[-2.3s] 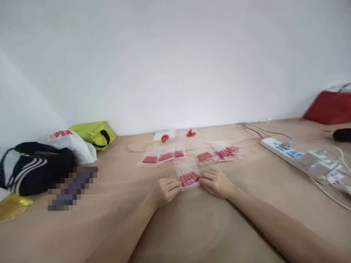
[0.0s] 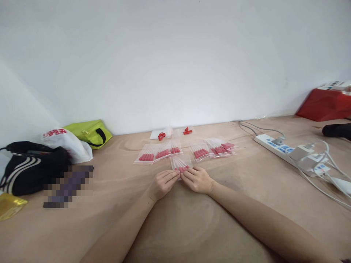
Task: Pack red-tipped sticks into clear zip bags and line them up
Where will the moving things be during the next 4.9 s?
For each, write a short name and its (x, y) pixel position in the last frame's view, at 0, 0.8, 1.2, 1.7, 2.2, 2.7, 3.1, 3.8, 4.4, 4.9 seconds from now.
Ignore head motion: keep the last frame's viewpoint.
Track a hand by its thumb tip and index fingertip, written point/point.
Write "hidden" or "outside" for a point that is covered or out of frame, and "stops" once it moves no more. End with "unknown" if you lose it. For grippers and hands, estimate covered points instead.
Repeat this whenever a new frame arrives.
clear zip bag of red-tipped sticks: (182, 166) (180, 166) (181, 168) (183, 176) (149, 155) (149, 152) stops
clear zip bag of red-tipped sticks: (200, 150) (200, 150) (200, 150) (200, 150) (199, 151) (194, 161) (187, 168) stops
left hand: (177, 179)/(182, 177) (177, 180)/(183, 179) (177, 181)/(180, 182) (173, 173)/(170, 167) (145, 155)/(140, 150) (170, 168)/(171, 164) (184, 182)/(187, 181) (181, 179)/(185, 178) (181, 179)/(180, 182) (181, 179)/(181, 180)
right hand: (183, 178)/(182, 176) (182, 179)/(182, 179) (193, 177)/(191, 176) (196, 184)/(199, 185) (205, 157)/(198, 154) (196, 171)/(190, 168) (200, 176)/(193, 169) (201, 174)/(194, 169) (202, 175)/(201, 176) (190, 177)/(190, 177)

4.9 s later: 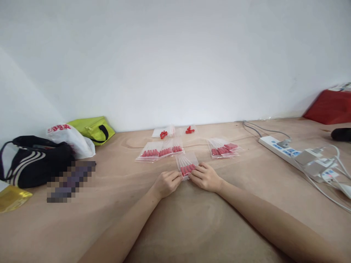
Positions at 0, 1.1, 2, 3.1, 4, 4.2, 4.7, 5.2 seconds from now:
clear zip bag of red-tipped sticks: (187, 165) (186, 165) (182, 165) (191, 168) (189, 145) stops
clear zip bag of red-tipped sticks: (221, 148) (221, 148) (221, 148) (221, 148) (221, 148) (221, 148) (200, 167) (186, 170)
left hand: (182, 178)/(182, 180) (179, 177)/(183, 177) (185, 178)/(186, 180) (182, 179)/(182, 181) (176, 159)/(176, 147) (175, 160)/(177, 150) (180, 181)/(183, 168) (180, 182)/(184, 181)
right hand: (192, 177)/(191, 177) (195, 174)/(191, 173) (189, 177)/(189, 179) (198, 180)/(194, 175) (202, 160)/(198, 152) (224, 157)/(220, 150) (200, 178)/(197, 175) (197, 177)/(196, 177)

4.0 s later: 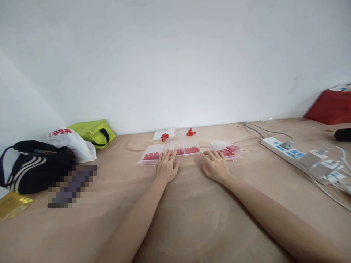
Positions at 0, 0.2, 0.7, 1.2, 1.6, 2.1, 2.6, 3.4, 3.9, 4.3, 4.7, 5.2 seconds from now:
clear zip bag of red-tipped sticks: (224, 150) (224, 151) (203, 171) (189, 174) (189, 171) (187, 169) (187, 169) (181, 168) (188, 169) (188, 168) (189, 170) (217, 144)
left hand: (178, 162)/(177, 150) (177, 164)/(179, 153) (183, 186)/(186, 171) (183, 186)/(187, 185) (182, 183)/(184, 184) (183, 182)/(186, 182) (180, 179)/(183, 178) (184, 180)/(185, 180) (177, 178)/(180, 178) (180, 179)/(181, 180) (181, 183)/(184, 182) (177, 179)/(179, 172)
right hand: (204, 163)/(201, 155) (226, 160)/(223, 152) (204, 182)/(200, 179) (200, 181)/(199, 181) (199, 179)/(199, 180) (190, 180)/(189, 180) (200, 176)/(198, 176) (191, 178)/(188, 179) (202, 176)/(197, 177) (193, 177)/(190, 178) (196, 179)/(194, 180) (221, 145)/(223, 147)

